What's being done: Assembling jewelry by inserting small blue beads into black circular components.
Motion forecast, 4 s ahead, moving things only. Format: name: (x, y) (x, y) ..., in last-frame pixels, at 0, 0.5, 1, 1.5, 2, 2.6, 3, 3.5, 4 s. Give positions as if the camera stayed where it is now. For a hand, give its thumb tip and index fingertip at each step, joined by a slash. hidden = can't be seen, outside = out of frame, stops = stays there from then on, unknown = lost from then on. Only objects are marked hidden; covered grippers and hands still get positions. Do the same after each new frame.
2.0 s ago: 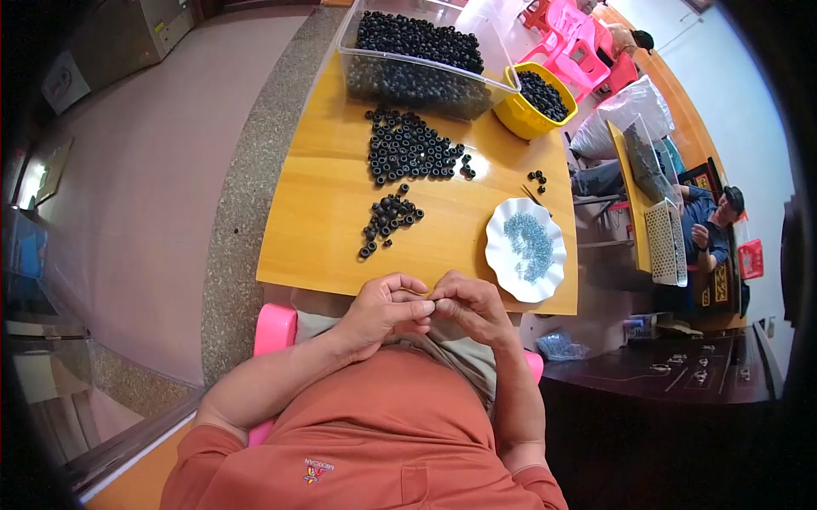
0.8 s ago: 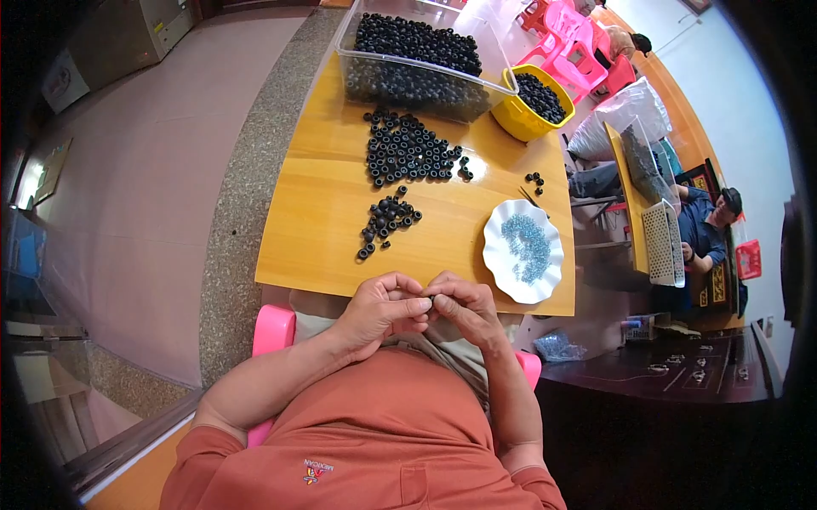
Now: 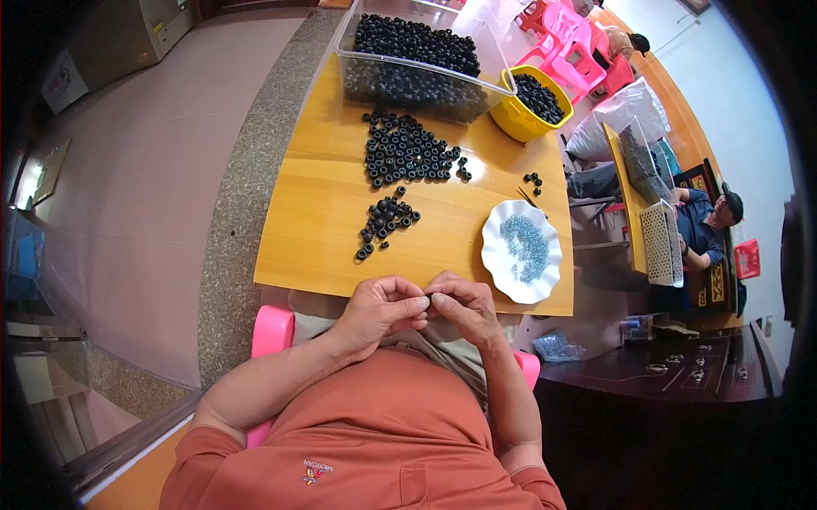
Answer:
black ring component: (429, 298) (432, 293) (446, 282) (443, 283) (437, 285) (428, 295) stops
right hand: (436, 298)/(426, 295) (436, 296)/(428, 285) (453, 282)/(444, 272) (449, 283)/(442, 273) (442, 287)/(438, 275) (433, 301)/(430, 290) (433, 302)/(426, 293) stops

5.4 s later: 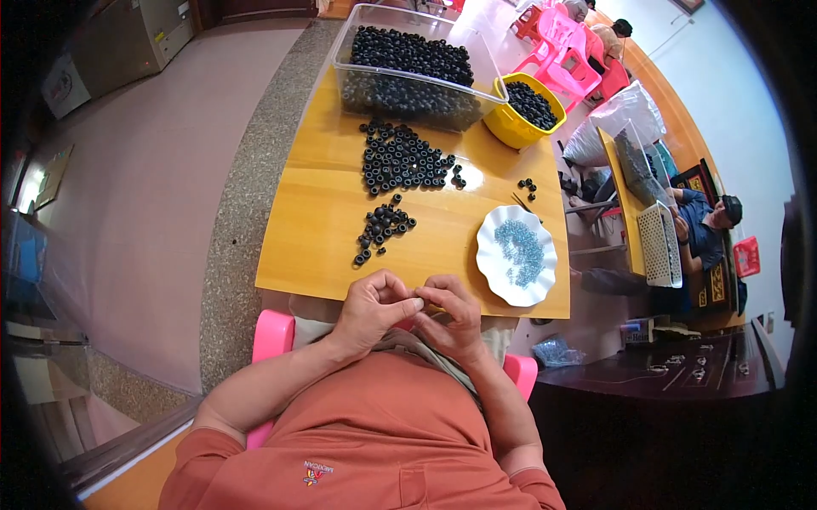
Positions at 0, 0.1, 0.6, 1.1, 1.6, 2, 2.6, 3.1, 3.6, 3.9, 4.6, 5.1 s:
black ring component: (419, 297) (419, 297) (469, 281) (482, 274) (479, 274) (466, 281) (483, 252) hidden hidden hidden hidden hidden
left hand: (416, 303)/(405, 296) (416, 303)/(405, 296) (418, 301)/(416, 285) (420, 305)/(418, 292) (422, 307)/(420, 295) (421, 305)/(420, 296) (418, 308)/(417, 301) (419, 308)/(419, 304) (429, 323)/(429, 315) (434, 333)/(433, 327) stops
right hand: (414, 311)/(420, 289) (414, 311)/(420, 288) (457, 287)/(478, 264) (470, 278)/(492, 259) (469, 280)/(485, 264) (460, 285)/(476, 270) (475, 258)/(487, 243) (546, 123)/(550, 114) (455, 218)/(456, 209) (395, 263)/(396, 251) (394, 256)/(397, 247) (384, 256)/(388, 242)

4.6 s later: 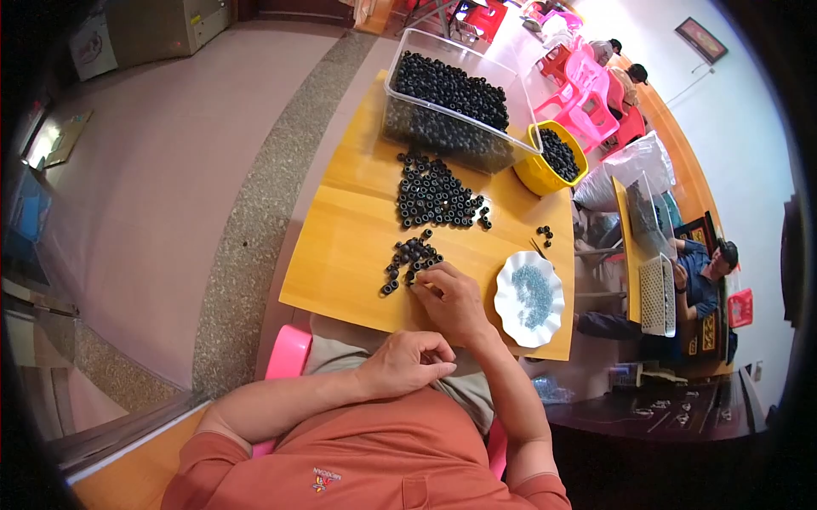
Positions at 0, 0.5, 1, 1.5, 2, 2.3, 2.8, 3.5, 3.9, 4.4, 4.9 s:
black ring component: (410, 274) (406, 277) (407, 276) (400, 274) (403, 277) (419, 275) (440, 321) (440, 332) (443, 336) (445, 346) (443, 345)
left hand: (451, 365)/(448, 360) (450, 366)/(447, 360) (450, 363)/(446, 359) (450, 361)/(445, 358) (451, 360)/(448, 356) (444, 342)/(443, 341) (434, 325)/(433, 320) (433, 327)/(436, 327) (436, 333)/(437, 330) (439, 341)/(445, 336) (438, 340)/(441, 337)
right hand: (418, 287)/(420, 279) (408, 287)/(414, 274) (408, 286)/(414, 269) (407, 283)/(409, 267) (405, 284)/(409, 272) (418, 287)/(426, 274) (442, 330)/(445, 315) (437, 341)/(447, 329) (442, 344)/(447, 334) (526, 305)/(531, 295) (521, 299)/(521, 296)

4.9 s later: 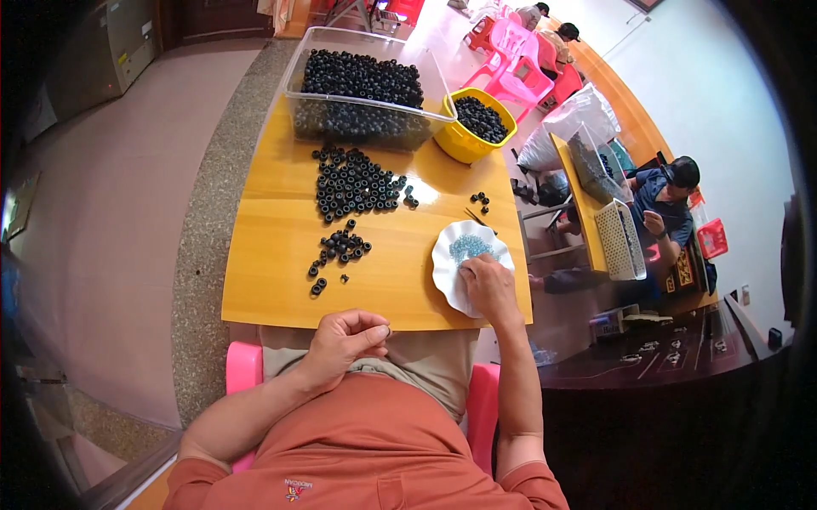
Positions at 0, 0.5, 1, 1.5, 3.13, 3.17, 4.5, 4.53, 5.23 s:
small black insert piece: (343, 278) (343, 278) (343, 278) (343, 278) (343, 278) (343, 278) (363, 284) (365, 284) (386, 312)
small blue bead: hidden hidden hidden (450, 267) (397, 338) (396, 338) hidden hidden hidden
left hand: (381, 329)/(385, 325) (380, 329)/(384, 326) (381, 330)/(385, 326) (381, 330)/(384, 327) (392, 344)/(389, 334) (392, 344)/(389, 334) (387, 334)/(390, 329) (386, 333)/(389, 328) (378, 322)/(379, 316)
right hand: (467, 271)/(467, 268) (471, 275)/(470, 273) (474, 276)/(468, 269) (458, 270)/(457, 268) (403, 337)/(397, 334) (403, 337)/(397, 334) (369, 289)/(372, 283) (373, 290)/(375, 283) (394, 310)/(385, 305)

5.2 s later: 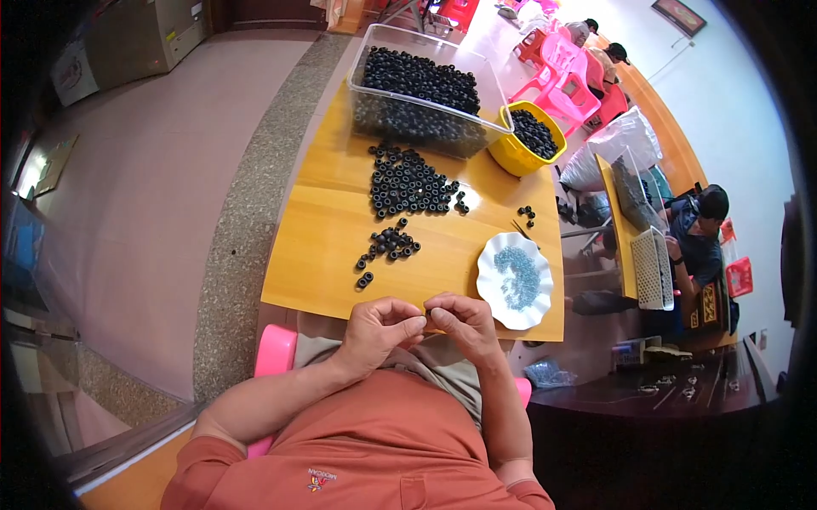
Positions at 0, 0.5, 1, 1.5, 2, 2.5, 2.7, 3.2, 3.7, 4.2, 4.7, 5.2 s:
right hand: (435, 312)/(427, 306) (431, 326)/(425, 311) (436, 319)/(435, 310) (436, 321)/(432, 311) (438, 318)/(434, 313) (437, 320)/(434, 315) (436, 324)/(433, 316) (434, 327)/(429, 320) (431, 325)/(424, 318) (434, 327)/(426, 319) (430, 326)/(423, 315) (415, 336)/(423, 312)

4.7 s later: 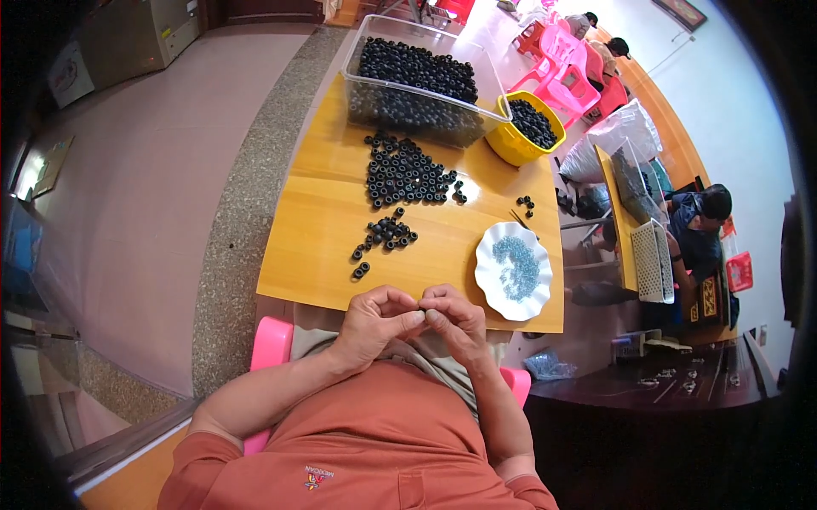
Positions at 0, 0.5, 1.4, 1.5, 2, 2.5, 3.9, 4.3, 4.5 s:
right hand: (427, 317)/(420, 306) (412, 328)/(420, 303) (414, 319)/(426, 296) (415, 318)/(428, 296) (420, 318)/(430, 296) (429, 313)/(428, 300) (419, 325)/(431, 306) stops

